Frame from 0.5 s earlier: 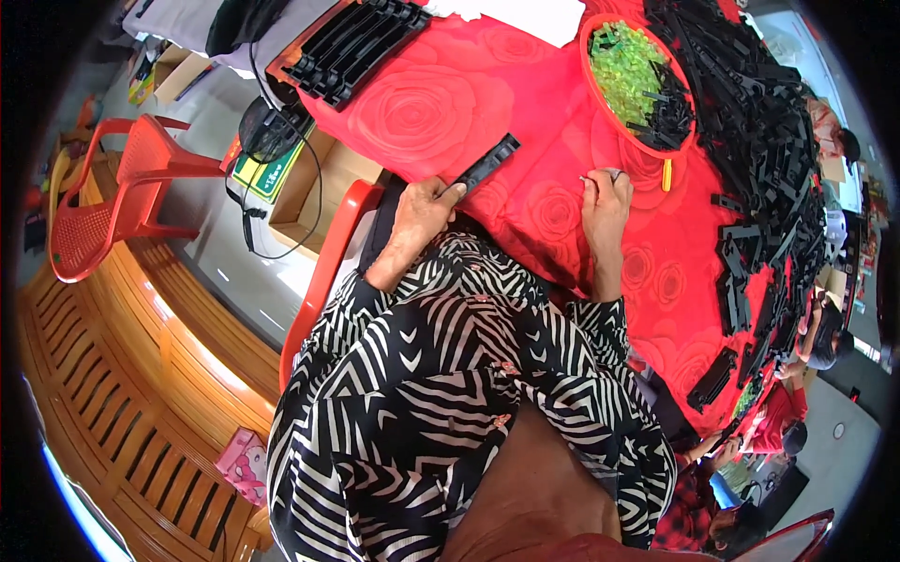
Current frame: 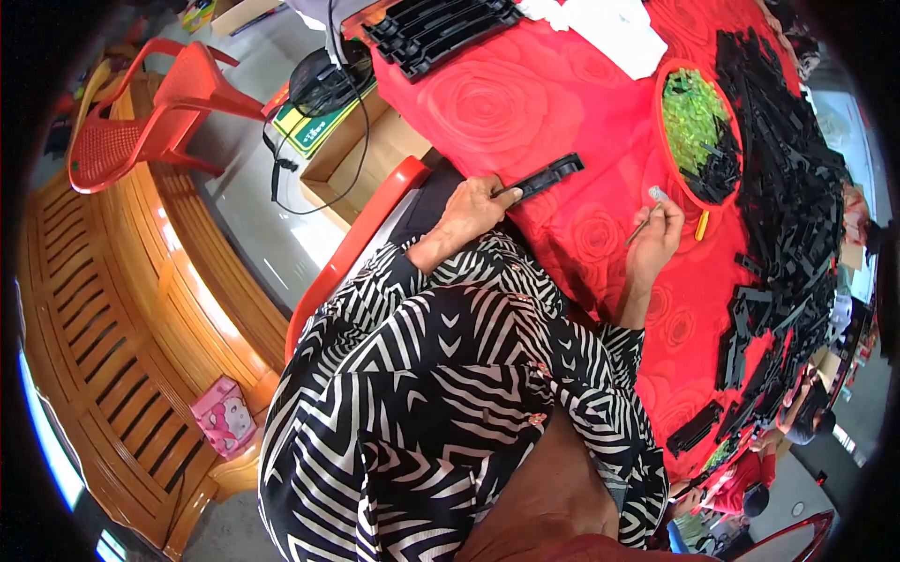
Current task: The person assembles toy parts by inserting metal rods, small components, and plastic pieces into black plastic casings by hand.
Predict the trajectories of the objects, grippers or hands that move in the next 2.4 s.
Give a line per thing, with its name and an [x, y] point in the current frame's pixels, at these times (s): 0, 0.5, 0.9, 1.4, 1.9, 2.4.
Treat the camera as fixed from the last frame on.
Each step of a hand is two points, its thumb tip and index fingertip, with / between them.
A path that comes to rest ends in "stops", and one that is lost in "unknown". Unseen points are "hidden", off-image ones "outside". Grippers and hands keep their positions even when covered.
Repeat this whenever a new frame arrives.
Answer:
metal tool with gray wrapped handle: [652, 201] [594, 161] [576, 156] [574, 157] [570, 160] [561, 156]
right hand: [657, 205]/[653, 199] [612, 150]/[607, 134] [603, 142]/[594, 129] [599, 146]/[590, 131] [590, 150]/[582, 137] [584, 145]/[574, 132]

